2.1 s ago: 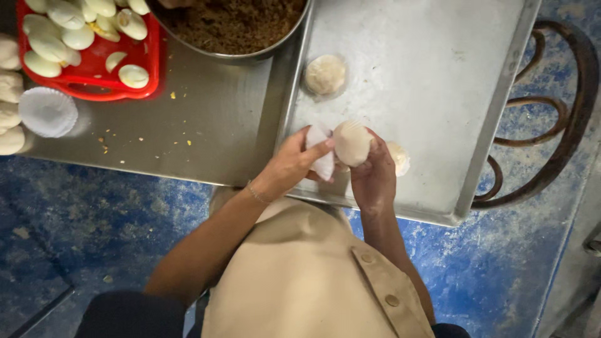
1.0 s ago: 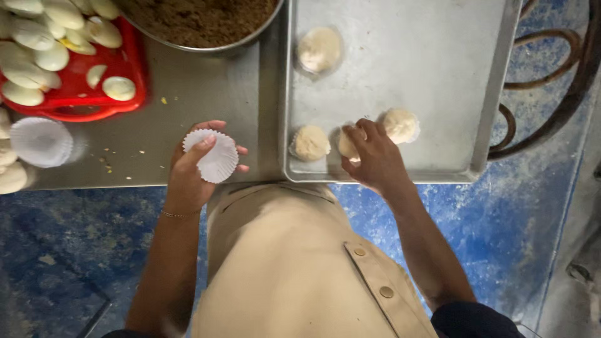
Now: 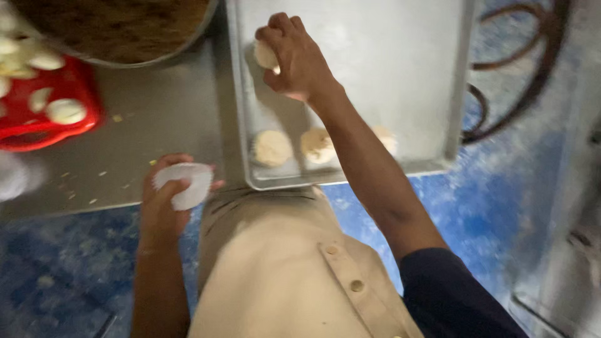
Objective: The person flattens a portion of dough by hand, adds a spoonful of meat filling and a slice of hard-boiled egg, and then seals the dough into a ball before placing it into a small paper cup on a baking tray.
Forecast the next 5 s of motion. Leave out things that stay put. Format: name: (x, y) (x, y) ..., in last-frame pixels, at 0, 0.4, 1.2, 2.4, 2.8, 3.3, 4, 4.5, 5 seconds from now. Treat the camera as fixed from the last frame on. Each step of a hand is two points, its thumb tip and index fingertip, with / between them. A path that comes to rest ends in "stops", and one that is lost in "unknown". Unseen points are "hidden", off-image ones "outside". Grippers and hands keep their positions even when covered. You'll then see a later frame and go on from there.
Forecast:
filled dough bun: (269, 54) (427, 127) (352, 198) stops
white paper cups: (183, 185) (147, 182) outside stops
portion of dough: hidden hidden hidden outside outside outside (6, 215) (44, 197) outside
left hand: (187, 183)/(188, 160) (171, 177)/(165, 165) (24, 188)/outside outside outside outside outside outside/(91, 110) outside
right hand: (272, 75)/(262, 39) (418, 134)/(448, 103) (190, 133)/(189, 110) (101, 172)/(100, 151) (14, 155)/(18, 125) outside outside outside outside

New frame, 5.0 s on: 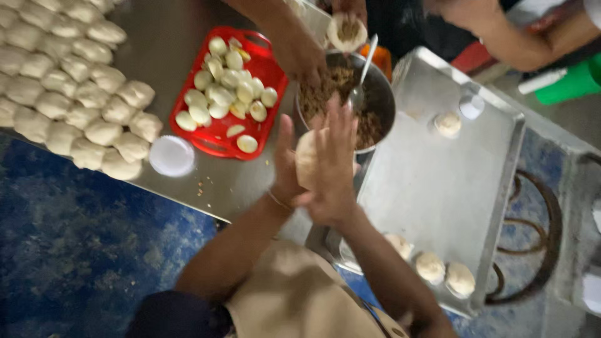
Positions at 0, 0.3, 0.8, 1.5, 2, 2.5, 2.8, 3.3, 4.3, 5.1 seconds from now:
portion of dough: (311, 160) (336, 168) (335, 166) (332, 156) (326, 166) (350, 202) (346, 177) (304, 147) (275, 158) (287, 155)
metal fork: hidden hidden hidden hidden (326, 86) (326, 86) (326, 86) (326, 86) (361, 114) (349, 137)
left hand: (278, 118)/(340, 111) (296, 117)/(365, 125) (297, 112)/(362, 118) (294, 125)/(338, 114) (317, 145)/(350, 114) (360, 224)/(390, 163) (338, 199)/(360, 123) (302, 137)/(307, 138) (276, 156)/(275, 150) (278, 143)/(287, 147)
right hand: (298, 190)/(317, 116) (389, 158)/(353, 100) (441, 139)/(410, 76) (290, 198)/(311, 140) (336, 167)/(328, 166) (348, 171)/(334, 155) (347, 174)/(336, 164) (318, 168)/(313, 146) (379, 131)/(379, 124) (349, 139)/(345, 135)

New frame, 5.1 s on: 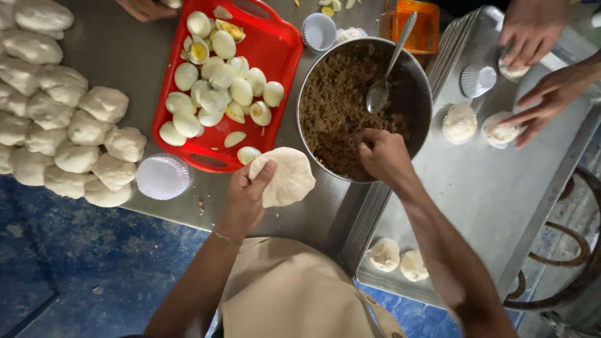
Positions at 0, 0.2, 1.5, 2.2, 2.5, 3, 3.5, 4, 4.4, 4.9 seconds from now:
portion of dough: (283, 177) (287, 172) (298, 174) (297, 178) (297, 177) (298, 176) (322, 168) (312, 165) (304, 164) (268, 172)
metal fork: (361, 141) (354, 139) (371, 142) (381, 157) (382, 158) (387, 161) (367, 174) (346, 170) (332, 164) (353, 127)
left hand: (272, 165)/(283, 162) (274, 161)/(288, 159) (281, 161)/(299, 157) (279, 163)/(295, 158) (279, 164)/(296, 159) (279, 161)/(295, 155) (294, 151)/(320, 144) (291, 152)/(308, 140) (289, 157)/(301, 140) (253, 168)/(260, 150)
right hand: (361, 144)/(357, 133) (361, 144)/(353, 135) (384, 163)/(382, 148) (389, 180)/(391, 164) (390, 180)/(391, 166) (394, 181)/(397, 166) (377, 203)/(379, 185) (364, 203)/(358, 180) (357, 193)/(354, 176) (371, 149)/(375, 145)

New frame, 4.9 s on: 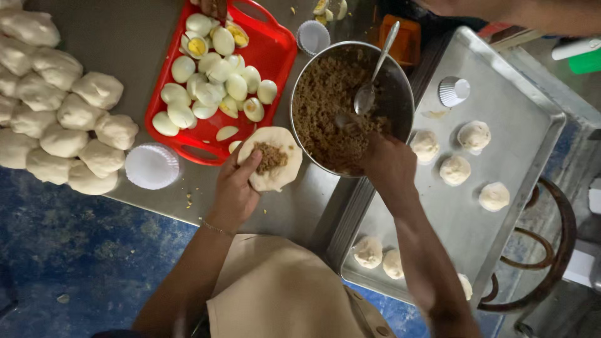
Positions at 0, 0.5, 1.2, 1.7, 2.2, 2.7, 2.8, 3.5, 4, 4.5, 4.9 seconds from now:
portion of dough: (270, 159) (279, 160) (323, 162) (309, 159) (270, 171) (291, 167) (299, 165) (317, 167) (294, 163) (227, 184) (180, 189)
metal fork: (351, 126) (345, 138) (361, 171) (382, 142) (365, 140) (365, 150) (369, 155) (344, 176) (371, 146) (351, 168) (363, 148)
left hand: (257, 152)/(264, 137) (266, 154)/(275, 136) (299, 151)/(317, 132) (290, 151)/(302, 133) (261, 163)/(265, 144) (279, 159)/(288, 141) (285, 155)/(295, 136) (303, 171)/(312, 137) (296, 167)/(290, 133) (202, 182)/(214, 163) (151, 189)/(170, 168)
right hand: (366, 148)/(370, 145) (366, 149)/(363, 138) (377, 186)/(381, 182) (398, 168)/(403, 160) (358, 147)/(357, 139) (389, 163)/(389, 154) (393, 172)/(394, 161) (369, 196)/(373, 191) (384, 163)/(391, 156) (342, 154)/(340, 144) (256, 120)/(244, 102)

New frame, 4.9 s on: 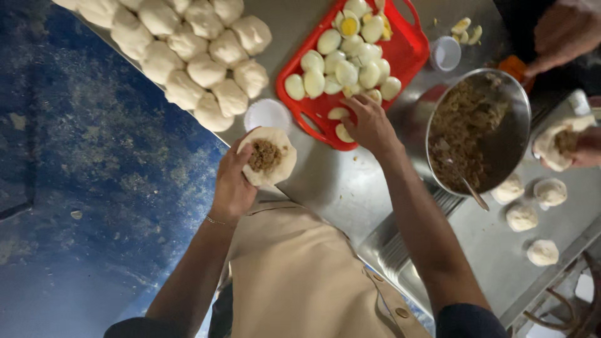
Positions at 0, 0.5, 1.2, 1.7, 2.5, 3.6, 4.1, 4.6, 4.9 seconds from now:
portion of dough: (267, 156) (272, 140) (323, 138) (328, 146) (336, 165) (345, 157) (346, 171) (343, 178) (343, 178)
hard-boiled egg slice: (338, 113) (341, 114) (339, 129) (322, 144) (327, 166) (337, 156) (352, 173) (347, 181) (344, 178)
left hand: (246, 146)/(261, 132) (254, 128)/(269, 115) (318, 127)/(326, 108) (334, 141)/(338, 120) (341, 160)/(351, 140) (341, 156)/(351, 127) (346, 174)/(360, 139) (344, 184)/(358, 145) (346, 181)/(356, 158)
right hand: (344, 119)/(342, 99) (345, 122)/(344, 113) (344, 144)/(353, 128) (339, 167)/(332, 149) (371, 183)/(357, 169) (369, 195)/(394, 147) (365, 197)/(377, 177) (363, 196)/(375, 181) (363, 195)/(374, 182)

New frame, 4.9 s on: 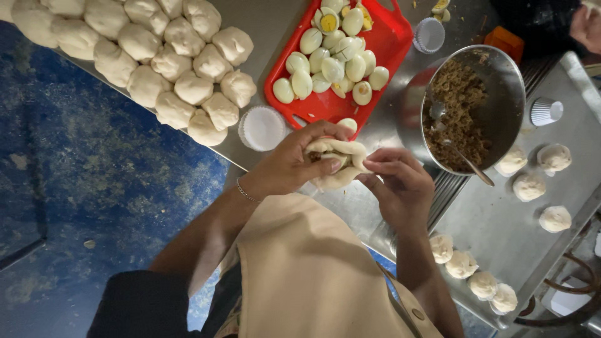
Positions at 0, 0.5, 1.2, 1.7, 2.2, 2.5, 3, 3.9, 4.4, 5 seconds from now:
portion of dough: (336, 162) (336, 156) (337, 150) (336, 137) (336, 137) (334, 142) (333, 143) (334, 139) (339, 139) (344, 137)
left hand: (339, 165)/(346, 140) (340, 160)/(344, 133) (340, 156)/(346, 130) (342, 144)/(339, 111) (345, 139)/(350, 124) (339, 141)/(350, 120) (334, 142)/(345, 127) (325, 122)/(343, 115) (325, 118)/(346, 113) (326, 120)/(351, 111)
right hand: (358, 177)/(367, 162) (355, 172)/(364, 155) (348, 167)/(359, 145) (353, 156)/(361, 140) (349, 153)/(360, 143) (344, 159)/(354, 137) (343, 159)/(353, 143) (343, 158)/(349, 142) (347, 159)/(358, 139) (350, 154)/(372, 129)

